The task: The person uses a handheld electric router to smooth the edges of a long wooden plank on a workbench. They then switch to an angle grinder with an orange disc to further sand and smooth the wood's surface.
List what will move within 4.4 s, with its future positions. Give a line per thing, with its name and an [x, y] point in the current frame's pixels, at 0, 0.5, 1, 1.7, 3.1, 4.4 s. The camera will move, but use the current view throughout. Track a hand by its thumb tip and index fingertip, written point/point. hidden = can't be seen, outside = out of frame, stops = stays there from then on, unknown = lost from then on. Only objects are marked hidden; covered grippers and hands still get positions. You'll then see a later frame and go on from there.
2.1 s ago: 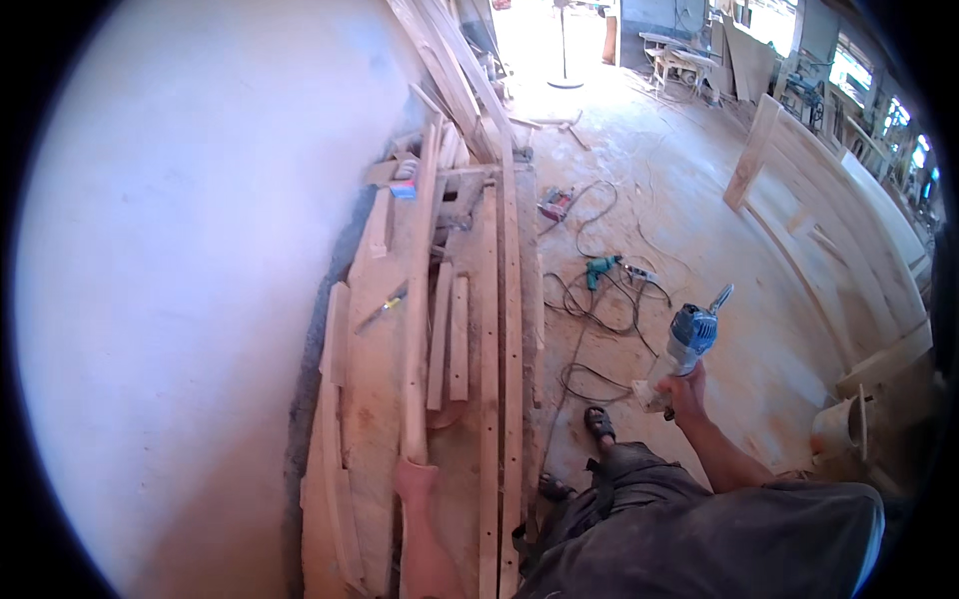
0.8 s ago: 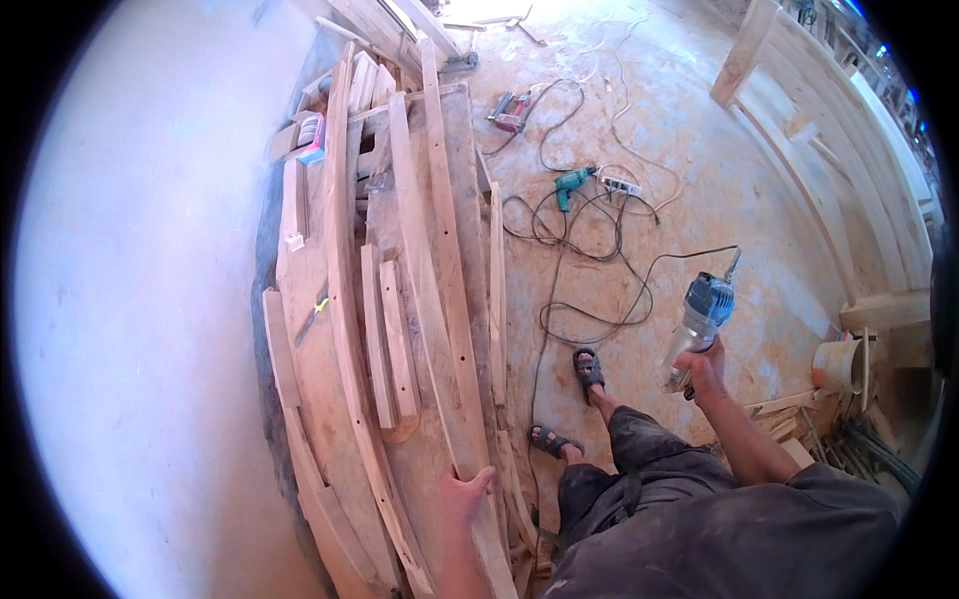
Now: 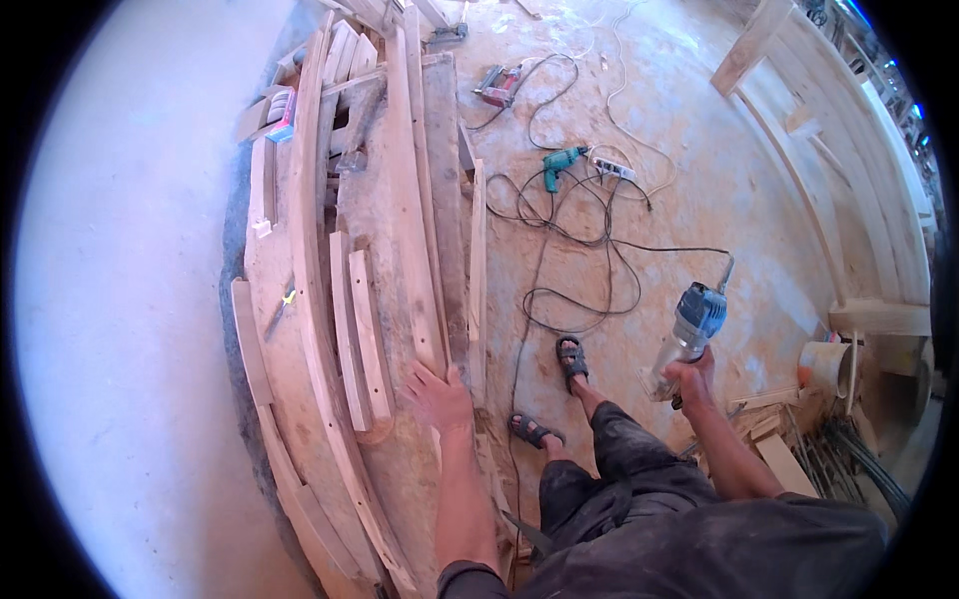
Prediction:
blue handheld electric router: [692, 325] [670, 306] [562, 291] [475, 386] [480, 474] [524, 507]
long wooden plank with drilled holes and dark notched end: [420, 299] [427, 283] [427, 294] [447, 397] [447, 427] [464, 405]
left hand: [453, 371]/[414, 368] [459, 357]/[430, 350] [437, 414]/[424, 398] [456, 485]/[449, 463] [461, 516]/[463, 503] [454, 442]/[453, 454]
right hand: [667, 370]/[679, 339] [648, 354]/[659, 325] [540, 345]/[555, 308] [448, 414]/[455, 393] [456, 481]/[477, 456] [497, 492]/[486, 482]

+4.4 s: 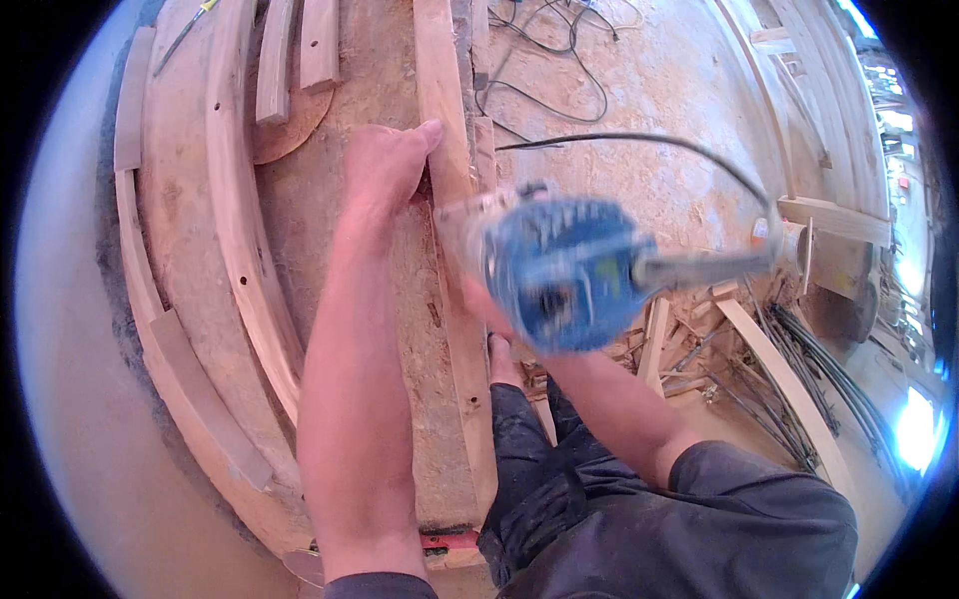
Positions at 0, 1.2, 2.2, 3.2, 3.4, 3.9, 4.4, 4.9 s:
blue handheld electric router: [551, 270] [545, 371] [531, 143] outside outside outside outside hidden
long wooden plank with drilled holes and dark notched end: [441, 105] [439, 100] [429, 54] [412, 54] [406, 41] outside outside outside
left hand: [434, 131]/[427, 165] [432, 126]/[430, 152] [406, 236]/[393, 223] [469, 260]/[421, 251] [455, 183]/[392, 170] [447, 24]/[403, 24] [460, 43]/[412, 39] [459, 50]/[407, 51]
right hand: [504, 240]/[475, 236] [539, 281]/[510, 277] [453, 185]/[450, 159] outside outside outside outside unknown

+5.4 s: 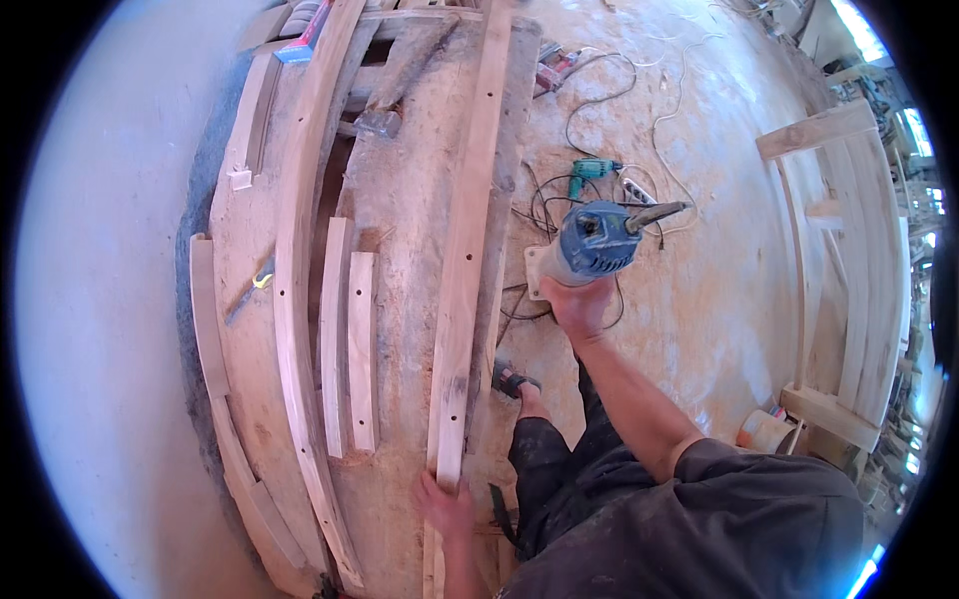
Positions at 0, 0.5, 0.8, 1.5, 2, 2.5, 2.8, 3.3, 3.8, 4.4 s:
blue handheld electric router: [587, 247] [502, 289] [474, 294] [511, 66] [500, 72] [457, 324] [451, 257] [444, 20] outside outside
long wooden plank with drilled holes and dark notched end: [460, 307] [453, 320] [443, 348] [461, 291] [449, 296] [441, 265] [439, 227] [458, 273] [457, 260] [478, 233]
left hand: [465, 481]/[423, 469] [470, 370]/[424, 352] [467, 375]/[425, 356] [468, 391]/[430, 371] [465, 406]/[425, 389] [464, 385]/[426, 367] [471, 361]/[435, 350] [480, 381]/[444, 371] [475, 379]/[439, 365] [475, 345]/[444, 320]
right hand: [546, 271]/[567, 247] [455, 306]/[485, 266] [444, 305]/[498, 250] [485, 89]/[520, 58] [467, 111]/[507, 74] [434, 328]/[468, 279] [420, 272]/[465, 209] [419, 54]/[449, 22] [487, 9]/outside [513, 1]/outside

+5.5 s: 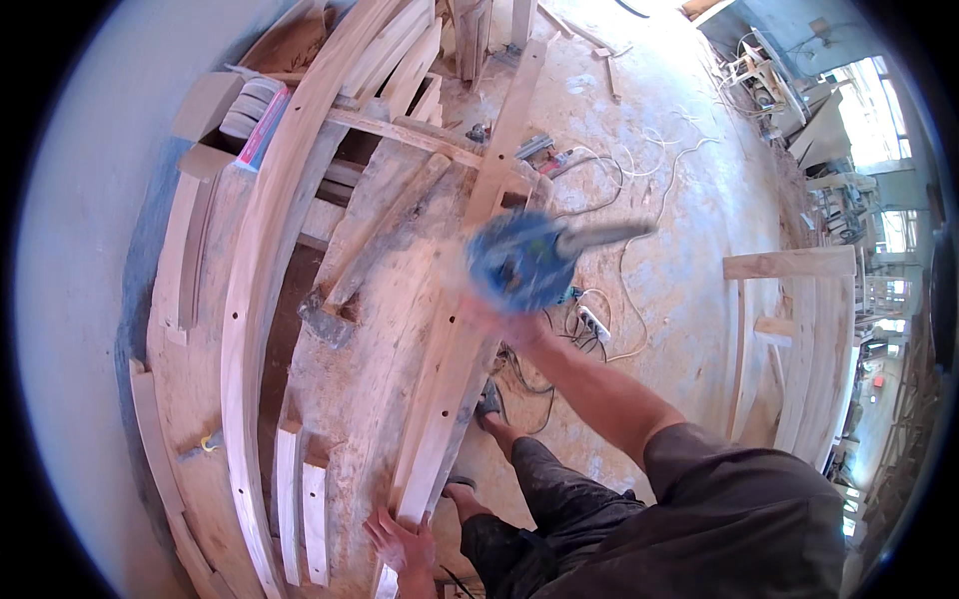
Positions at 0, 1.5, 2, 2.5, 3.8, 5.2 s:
blue handheld electric router: [514, 262] [513, 353] [460, 420] [509, 231] [438, 405] [437, 442]
long wooden plank with drilled holes and dark notched end: [441, 427] [442, 444] [426, 464] [411, 449] [398, 506] [414, 486]
left hand: [424, 518]/[379, 507] [424, 517]/[374, 504] [422, 505]/[390, 495] [413, 511]/[381, 512] [397, 571]/[370, 573] outside
right hand: [491, 295]/[479, 254] [488, 358]/[474, 321] [430, 449]/[426, 411] [450, 298]/[466, 261] [416, 427]/[397, 435] [422, 469]/[411, 470]

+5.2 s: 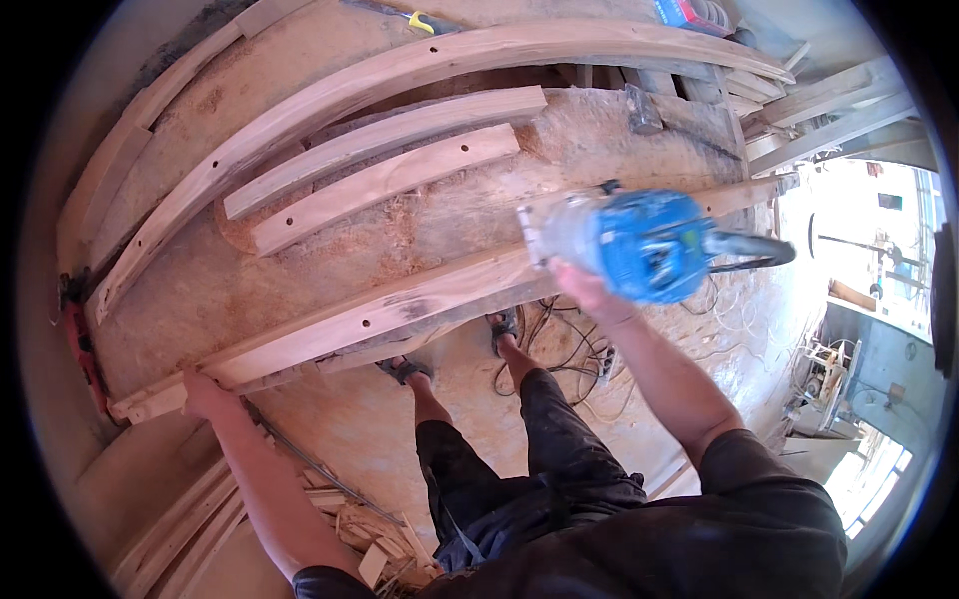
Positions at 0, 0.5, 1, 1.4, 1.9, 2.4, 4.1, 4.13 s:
blue handheld electric router: [629, 244] [607, 274] [354, 349] [443, 333] [495, 312] [262, 373] [176, 387] [172, 386]
long wooden plank with drilled holes and dark notched end: [412, 299] [411, 299] [241, 367] [279, 356] [270, 364] [162, 411] [126, 446] [126, 444]
left hand: [186, 363]/[196, 366] [191, 358]/[199, 367] [173, 373]/[175, 390] [142, 390]/[138, 400] [143, 393]/[136, 416] [145, 394]/[140, 409] [150, 426]/[139, 441] [150, 427]/[139, 443]
right hand: [557, 257]/[564, 244] [520, 272]/[525, 239] [333, 342]/[331, 307] [378, 328]/[372, 294] [392, 317]/[395, 279] [233, 385]/[234, 356] [181, 406]/[170, 396] [179, 406]/[167, 396]

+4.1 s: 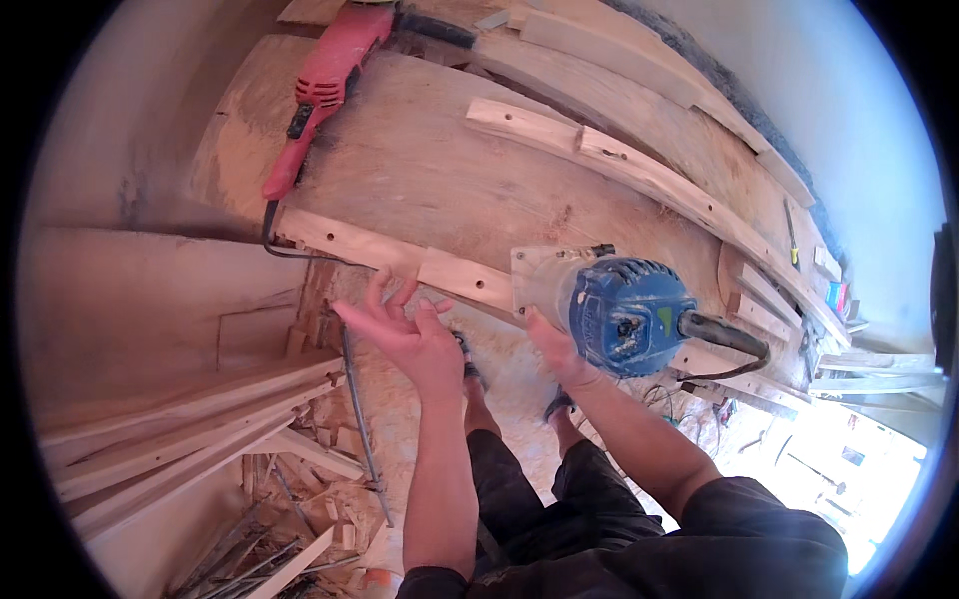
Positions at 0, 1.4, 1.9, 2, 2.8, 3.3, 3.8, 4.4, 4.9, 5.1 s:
blue handheld electric router: [614, 311] [749, 490] [707, 509] [709, 511] [653, 545] [644, 540] [687, 490] [679, 421] [682, 410] [684, 393]
long wooden plank with drilled holes and dark notched end: [692, 356] [727, 386] [753, 390] [775, 383] [791, 221] [700, 125] stops
long wooden plank with drilled holes: hidden hidden [816, 409] [816, 409] [816, 409] [796, 403] [806, 415] [753, 381] [762, 382] [762, 390]
left hand: [419, 299]/[334, 295] [599, 368]/[604, 332] [635, 397]/[632, 362] [666, 397]/[661, 370] [708, 183]/[717, 165] [626, 319]/[636, 295] [687, 354]/[705, 332] [470, 296]/[495, 267] [566, 321]/[579, 295] [550, 298]/[559, 285]
right hand: [521, 318]/[526, 297] [724, 488]/[740, 485] [694, 492]/[700, 501] [697, 494]/[703, 504] [644, 519]/[646, 533] [639, 517]/[638, 529] [679, 474]/[677, 481] [659, 388]/[675, 399] [663, 371]/[678, 385] [669, 356]/[687, 377]

